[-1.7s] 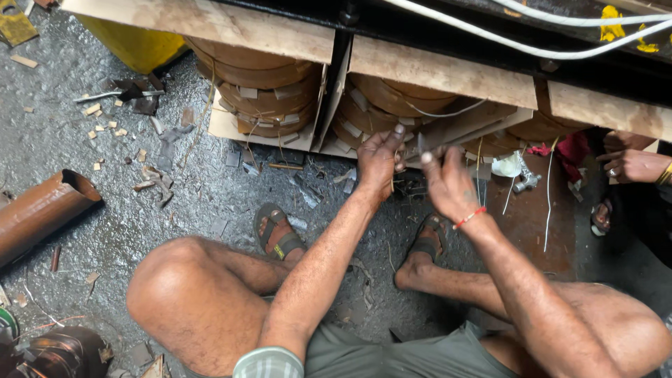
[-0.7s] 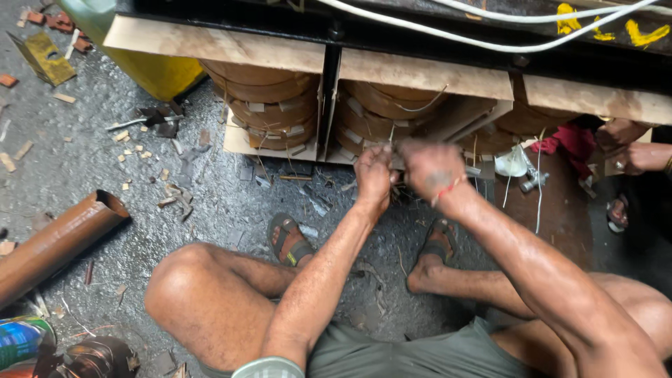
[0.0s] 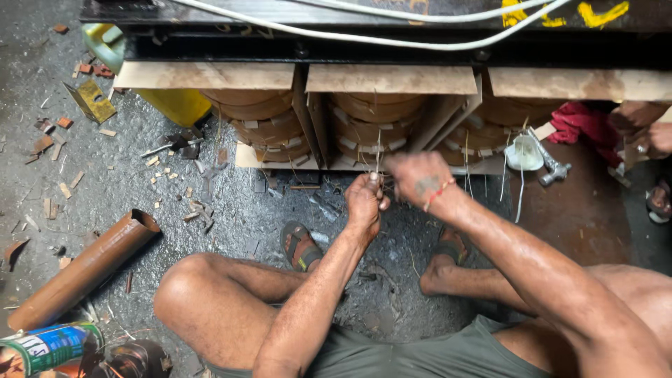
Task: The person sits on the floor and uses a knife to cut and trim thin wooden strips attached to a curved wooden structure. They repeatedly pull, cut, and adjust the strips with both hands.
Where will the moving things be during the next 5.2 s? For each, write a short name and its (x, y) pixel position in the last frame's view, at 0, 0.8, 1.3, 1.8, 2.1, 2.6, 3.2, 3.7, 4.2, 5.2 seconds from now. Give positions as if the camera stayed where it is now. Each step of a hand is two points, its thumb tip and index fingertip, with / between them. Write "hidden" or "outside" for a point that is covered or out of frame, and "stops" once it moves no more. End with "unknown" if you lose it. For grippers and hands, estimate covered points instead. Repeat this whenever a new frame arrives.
steel knife: (391, 168) (377, 176) (378, 177) (393, 227) (408, 199) (390, 149) (387, 225) (387, 160) (389, 159) (393, 155)
left hand: (374, 174)/(380, 179) (369, 176)/(376, 185) (376, 186)/(383, 193) (383, 231)/(384, 237) (364, 201)/(356, 201) (378, 154)/(386, 156) (379, 233)/(384, 240) (375, 163)/(382, 160) (377, 173)/(385, 177) (384, 176)/(390, 179)
right hand: (400, 182)/(393, 171) (388, 193)/(388, 180) (398, 195)/(394, 187) (410, 241)/(401, 231) (417, 210)/(415, 202) (404, 159)/(398, 149) (403, 231)/(397, 229) (402, 172)/(398, 162) (402, 175)/(391, 163) (391, 154)/(391, 150)

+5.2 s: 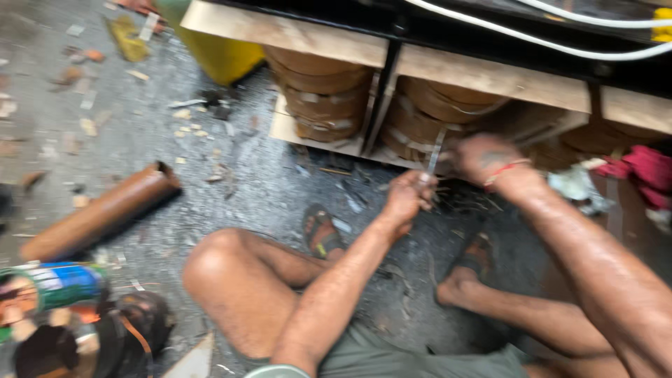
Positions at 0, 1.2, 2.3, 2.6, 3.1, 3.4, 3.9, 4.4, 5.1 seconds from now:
steel knife: (445, 158) (465, 224) (441, 350) (457, 277) (452, 155) (439, 152) (427, 144) (412, 158) (393, 178)
thin paper-wrapped wire strip: hidden hidden (408, 133) (401, 162) (408, 166) (409, 175) (416, 145) (414, 148) (404, 155)
left hand: (428, 177)/(433, 181) (426, 156)/(430, 148) (414, 139)/(411, 136) (398, 181)/(397, 189) (400, 204)/(402, 203) (397, 229)/(404, 228) (417, 149)/(420, 145) (413, 153)/(419, 136) (394, 198)/(402, 203)
right hand: (445, 156)/(443, 151) (470, 236)/(470, 220) (412, 327)/(406, 329) (439, 266)/(433, 252) (438, 165)/(449, 153) (443, 161)/(445, 155) (444, 162)/(437, 144) (448, 157)/(446, 152) (423, 184)/(415, 172)

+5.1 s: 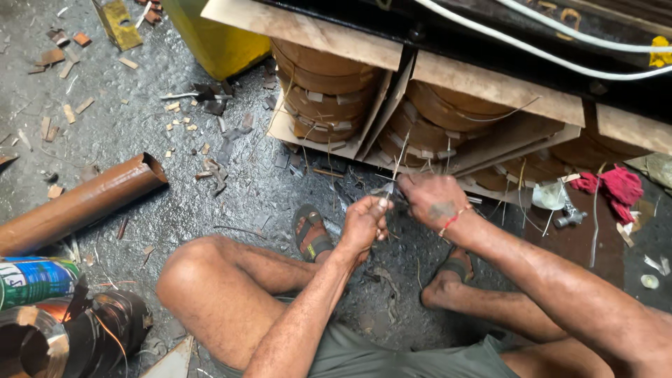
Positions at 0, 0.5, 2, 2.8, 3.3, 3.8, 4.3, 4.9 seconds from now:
steel knife: (388, 181) hidden (405, 275) (426, 247) (414, 227) (426, 236) (423, 234) (399, 321)
thin paper-wrapped wire strip: (400, 160) (399, 172) (393, 181) (399, 174) (414, 166) (417, 174) (417, 173) (411, 178)
left hand: (388, 201)/(395, 206) (388, 205)/(393, 213) (383, 148)/(387, 158) (380, 147)/(393, 151) (409, 139)/(414, 140) (409, 132)/(417, 135) (401, 135)/(409, 130) (366, 162)/(386, 165)
right hand: (418, 188)/(411, 176) (405, 208)/(404, 204) (416, 290)/(412, 272) (408, 229)/(401, 227) (407, 200)/(399, 208) (425, 199)/(422, 202) (411, 205)/(409, 208) (383, 311)/(382, 298)

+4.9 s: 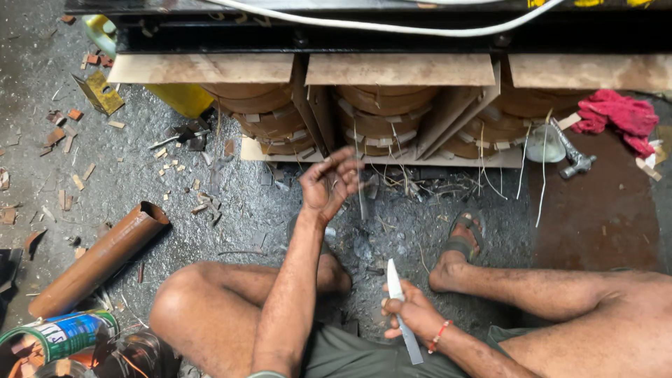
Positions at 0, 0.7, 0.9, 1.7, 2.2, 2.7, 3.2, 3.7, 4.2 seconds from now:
steel knife: (402, 310) (409, 281) (439, 231) (434, 205) (406, 184) (383, 160) hidden hidden hidden
thin paper-wrapped wire strip: hidden hidden hidden (373, 164) (372, 185) (371, 175) (370, 172) (372, 168) (368, 177)
left hand: (327, 163)/(347, 160) (365, 166)/(367, 166) (364, 173)/(367, 173) (379, 147)/(379, 156) (375, 158)/(381, 160) (373, 164)/(378, 159) (373, 167)/(379, 156) (370, 177)/(375, 182) (365, 195)/(371, 198)
right hand: (384, 303)/(383, 290) (401, 273)/(395, 266) (431, 220)/(432, 216) (438, 177)/(418, 184) (400, 186)/(396, 187) (399, 176)/(397, 166) (397, 178)/(394, 165) (391, 184)/(386, 171) (383, 197)/(383, 187)

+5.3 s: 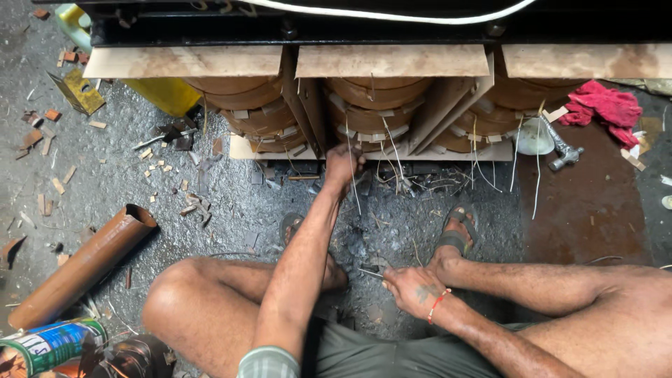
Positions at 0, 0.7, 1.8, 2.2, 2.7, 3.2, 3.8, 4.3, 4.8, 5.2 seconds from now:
steel knife: (375, 274) (418, 210) (393, 159) (390, 159) (389, 163) (400, 189) (414, 220) (403, 270) (403, 259) (416, 238)
thin paper-wrapped wire strip: hidden (387, 152) (387, 155) (386, 158) (385, 164) (382, 167) (381, 167) (372, 174) (376, 163) hidden
left hand: (359, 145)/(365, 147) (391, 155)/(392, 152) (386, 163)/(387, 152) (383, 167)/(386, 150) (384, 176)/(389, 171) (379, 185)/(386, 191) (379, 227)/(386, 224) (374, 201)/(378, 204) (378, 173)/(386, 168) (376, 208)/(379, 214)
right hand: (386, 285)/(390, 282) (420, 222)/(421, 225) (408, 166)/(407, 162) (407, 166)/(404, 158) (406, 170)/(401, 159) (402, 197)/(398, 183) (424, 234)/(429, 232) (417, 282)/(422, 279) (416, 271)/(420, 265) (424, 251)/(428, 247)

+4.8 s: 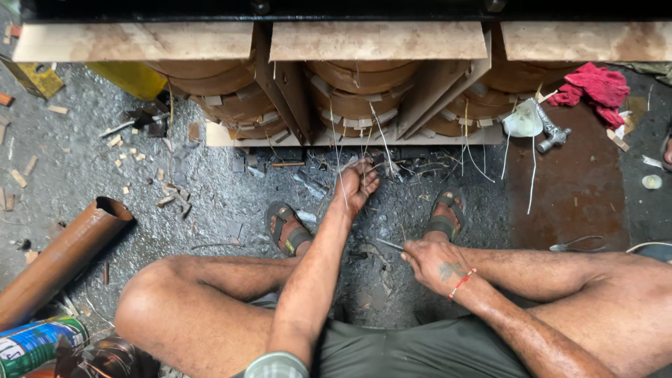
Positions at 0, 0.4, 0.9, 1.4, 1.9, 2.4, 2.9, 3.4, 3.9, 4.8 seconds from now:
steel knife: (392, 246) (405, 225) (407, 175) (388, 143) (383, 148) (379, 156) (375, 163) (372, 170) (368, 193) (372, 221)
thin paper-wrapped wire strip: (369, 152) (365, 164) (369, 153) (374, 150) (375, 149) (375, 150) (374, 146) (369, 153) (366, 162) (364, 170)
left hand: (365, 158)/(373, 153) (364, 194)/(367, 200) (367, 152)/(372, 150) (376, 155)/(379, 138) (375, 156)/(379, 139) (373, 154)/(379, 139) (373, 156)/(379, 159) (365, 175)/(371, 181) (363, 186)/(369, 194) (371, 221)/(373, 230)
right hand: (405, 258)/(408, 251) (412, 237)/(417, 233) (415, 187)/(423, 189) (401, 159)/(397, 147) (398, 159)/(396, 149) (397, 161)/(398, 152) (399, 163)/(399, 157) (392, 179)/(386, 165) (386, 199)/(384, 190) (386, 234)/(381, 222)

